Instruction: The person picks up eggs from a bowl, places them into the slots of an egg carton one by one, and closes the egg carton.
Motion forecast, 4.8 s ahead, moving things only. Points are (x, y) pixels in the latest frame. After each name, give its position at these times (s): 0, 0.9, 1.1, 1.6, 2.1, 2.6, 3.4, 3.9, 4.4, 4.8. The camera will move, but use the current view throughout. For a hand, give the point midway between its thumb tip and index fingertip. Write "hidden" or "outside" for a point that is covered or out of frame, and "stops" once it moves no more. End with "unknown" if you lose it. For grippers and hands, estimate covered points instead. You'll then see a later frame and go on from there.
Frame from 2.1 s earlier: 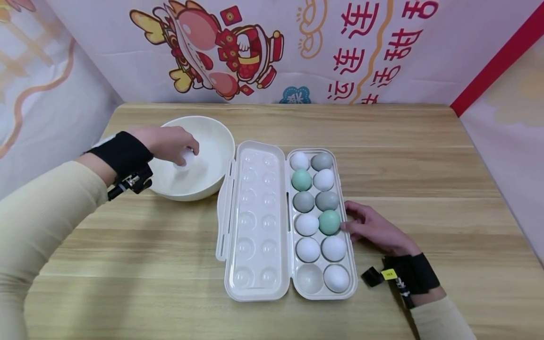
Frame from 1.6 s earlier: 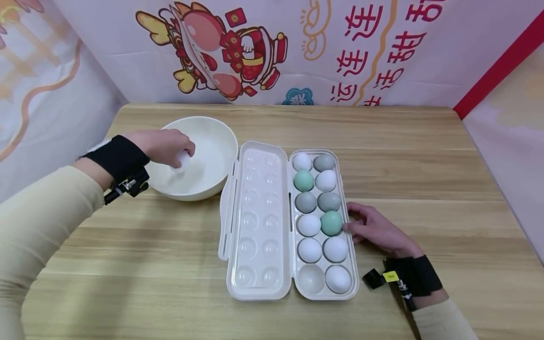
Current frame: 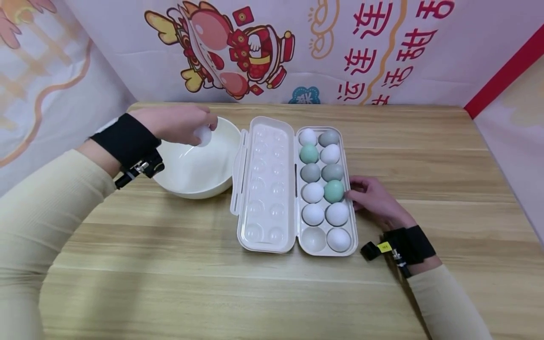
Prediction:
white egg: (203, 136) (232, 135) (240, 137) (265, 150) (282, 173) (303, 202) (315, 237) (313, 241) stops
left hand: (205, 139) (232, 138) (240, 141) (264, 156) (281, 174) (300, 202) (312, 231) (317, 234) stops

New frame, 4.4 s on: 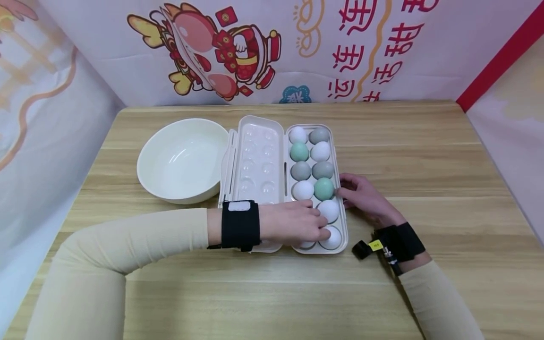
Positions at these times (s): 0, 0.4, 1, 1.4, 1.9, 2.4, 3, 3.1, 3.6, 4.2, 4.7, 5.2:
left hand: (309, 235) (311, 234) (308, 235) (303, 226) (288, 202) (268, 181) (241, 149) (236, 145) (221, 138) (211, 127) (208, 129) (217, 142)

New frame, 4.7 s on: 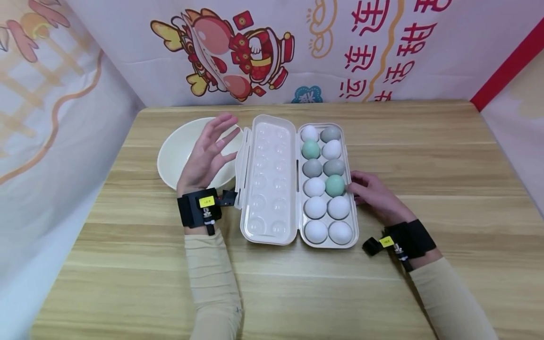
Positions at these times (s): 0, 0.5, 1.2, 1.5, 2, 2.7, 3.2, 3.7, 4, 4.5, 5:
white plastic egg carton with hinged lid: (271, 179) (271, 179) (270, 177) (269, 177) (270, 176) (272, 175) (273, 173) (275, 171) (277, 170) (283, 168) (289, 167)
left hand: (225, 126) (233, 139) (241, 159) (242, 157) (242, 155) (243, 152) (245, 148) (251, 144) (257, 144) (267, 146) (276, 147)
right hand: (338, 183) (338, 183) (338, 182) (338, 181) (338, 181) (338, 181) (338, 181) (338, 182) (339, 181) (347, 172) (347, 174)

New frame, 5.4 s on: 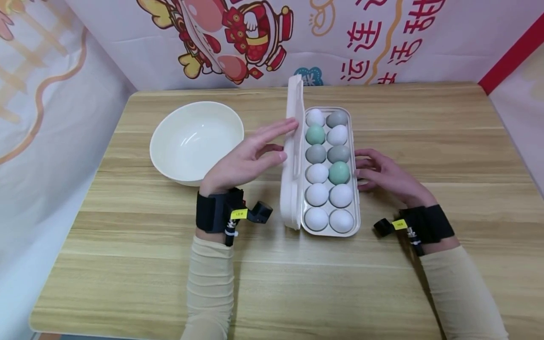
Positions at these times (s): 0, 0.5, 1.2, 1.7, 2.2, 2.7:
white plastic egg carton with hinged lid: (293, 153) (313, 154) (326, 155) (324, 156) (325, 156) hidden
left hand: (287, 140) (311, 150) (330, 161) (326, 162) (321, 158) unknown
right hand: (347, 162) (348, 160) (358, 131) (331, 159) (331, 161) unknown

